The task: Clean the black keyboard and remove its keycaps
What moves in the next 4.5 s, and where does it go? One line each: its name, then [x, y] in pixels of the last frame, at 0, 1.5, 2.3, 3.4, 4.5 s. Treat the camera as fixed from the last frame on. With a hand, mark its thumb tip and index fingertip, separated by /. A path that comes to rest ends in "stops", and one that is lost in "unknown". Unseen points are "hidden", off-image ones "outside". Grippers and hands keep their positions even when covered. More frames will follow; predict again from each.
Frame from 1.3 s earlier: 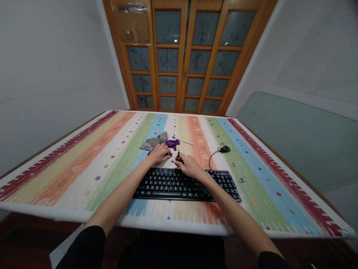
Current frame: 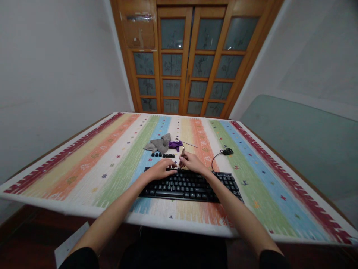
keycap puller tool: [183, 154] [190, 162] [184, 159] [185, 157] [190, 154]
black keycap: [178, 167] [177, 156] [177, 156] [177, 156] hidden
left hand: [177, 172]/[177, 170] [177, 158]/[177, 157] [177, 157]/[177, 156] [176, 157]/[177, 156] [183, 169]/[183, 167]
right hand: [180, 158]/[180, 160] [187, 167]/[187, 166] [181, 165]/[181, 162] [182, 162]/[182, 163] [187, 158]/[187, 160]

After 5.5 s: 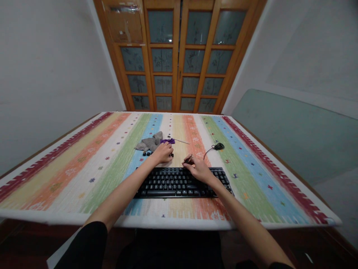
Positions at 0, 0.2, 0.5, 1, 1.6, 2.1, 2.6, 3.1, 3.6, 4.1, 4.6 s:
left hand: [171, 157]/[170, 155] [171, 156]/[170, 154] [171, 156]/[170, 154] [169, 156]/[169, 154] [168, 155]/[170, 153] [173, 154]/[175, 149] stops

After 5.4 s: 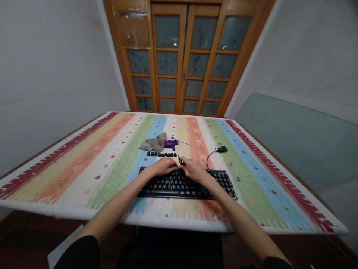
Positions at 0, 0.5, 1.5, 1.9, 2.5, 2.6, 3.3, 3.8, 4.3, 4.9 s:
keycap puller tool: [180, 160] [186, 155] [191, 153] [195, 154] [197, 159] [198, 159] [195, 161] [196, 160] [196, 161] [187, 156]
black keycap: hidden hidden [186, 166] [182, 157] [179, 155] stops
left hand: [178, 169]/[177, 170] [177, 169]/[177, 170] [183, 167]/[183, 167] [179, 159]/[179, 158] [177, 156]/[177, 155] [177, 156]/[177, 155] [179, 156]/[178, 155] [178, 157]/[178, 155] [182, 169]/[181, 169] [181, 169]/[180, 170]
right hand: [181, 166]/[179, 164] [183, 160]/[183, 161] [188, 158]/[188, 159] [191, 159]/[191, 160] [193, 164]/[192, 163] [193, 164]/[193, 164] [191, 166]/[191, 165] [192, 165]/[192, 163] [191, 166]/[192, 164] [186, 164]/[185, 162]

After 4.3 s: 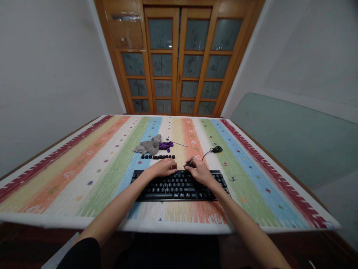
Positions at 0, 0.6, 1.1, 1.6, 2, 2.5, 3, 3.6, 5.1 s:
keycap puller tool: [190, 162] [181, 158] [184, 155] [187, 153] [191, 154] [196, 161] [194, 162] [193, 163] [187, 156]
black keycap: hidden hidden hidden [183, 167] [181, 162] [177, 157] stops
left hand: [176, 171]/[176, 171] [176, 171]/[175, 172] [176, 171]/[176, 172] [183, 170]/[181, 169] [179, 164]/[179, 163] [177, 159]/[176, 157] [176, 158]/[175, 157] [176, 157]/[175, 157] [179, 173]/[179, 173]
right hand: [185, 167]/[186, 166] [180, 166]/[179, 164] [181, 161]/[182, 162] [184, 160]/[184, 159] [187, 160]/[187, 160] [191, 166]/[191, 164] [190, 168]/[190, 166] [189, 168]/[189, 166] [186, 161]/[185, 162]

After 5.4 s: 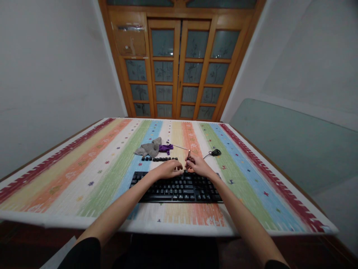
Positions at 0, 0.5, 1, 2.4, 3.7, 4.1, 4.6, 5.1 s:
keycap puller tool: [189, 157] [191, 156] [198, 157] [195, 164] [189, 157] [193, 156] [199, 155] [202, 157]
black keycap: [185, 172] [185, 169] [181, 159] stops
black keycap: hidden hidden hidden hidden hidden [189, 169] [189, 161] [184, 159]
left hand: [182, 173]/[181, 171] [184, 171]/[185, 169] [181, 161]/[181, 160] [180, 162]/[180, 161] [182, 174]/[183, 174] [189, 172]/[188, 171] [188, 163]/[187, 163] [183, 160]/[182, 159]
right hand: [186, 162]/[186, 163] [188, 161]/[187, 161] [193, 162]/[194, 161] [192, 169]/[192, 168] [188, 163]/[188, 164] [191, 161]/[189, 161] [196, 159]/[195, 159] [197, 161]/[197, 162]

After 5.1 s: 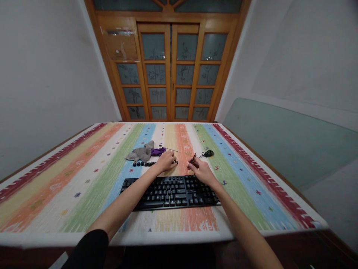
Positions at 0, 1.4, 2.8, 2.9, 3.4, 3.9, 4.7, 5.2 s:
keycap puller tool: [193, 160] [162, 168] [119, 175] [121, 172] [127, 169] [126, 168] [132, 164] [136, 164]
black keycap: hidden hidden hidden hidden hidden [124, 183] [127, 176] [126, 167]
left hand: [176, 164]/[174, 163] [126, 174]/[129, 172] [120, 187]/[125, 186] [121, 187]/[125, 186] [121, 187]/[126, 185] [124, 187]/[123, 185] [126, 178]/[128, 175] [127, 171]/[129, 169]
right hand: [188, 164]/[189, 165] [158, 175]/[158, 173] [118, 182]/[118, 180] [120, 180]/[120, 178] [124, 174]/[124, 176] [123, 174]/[123, 175] [128, 170]/[128, 169] [134, 169]/[133, 168]

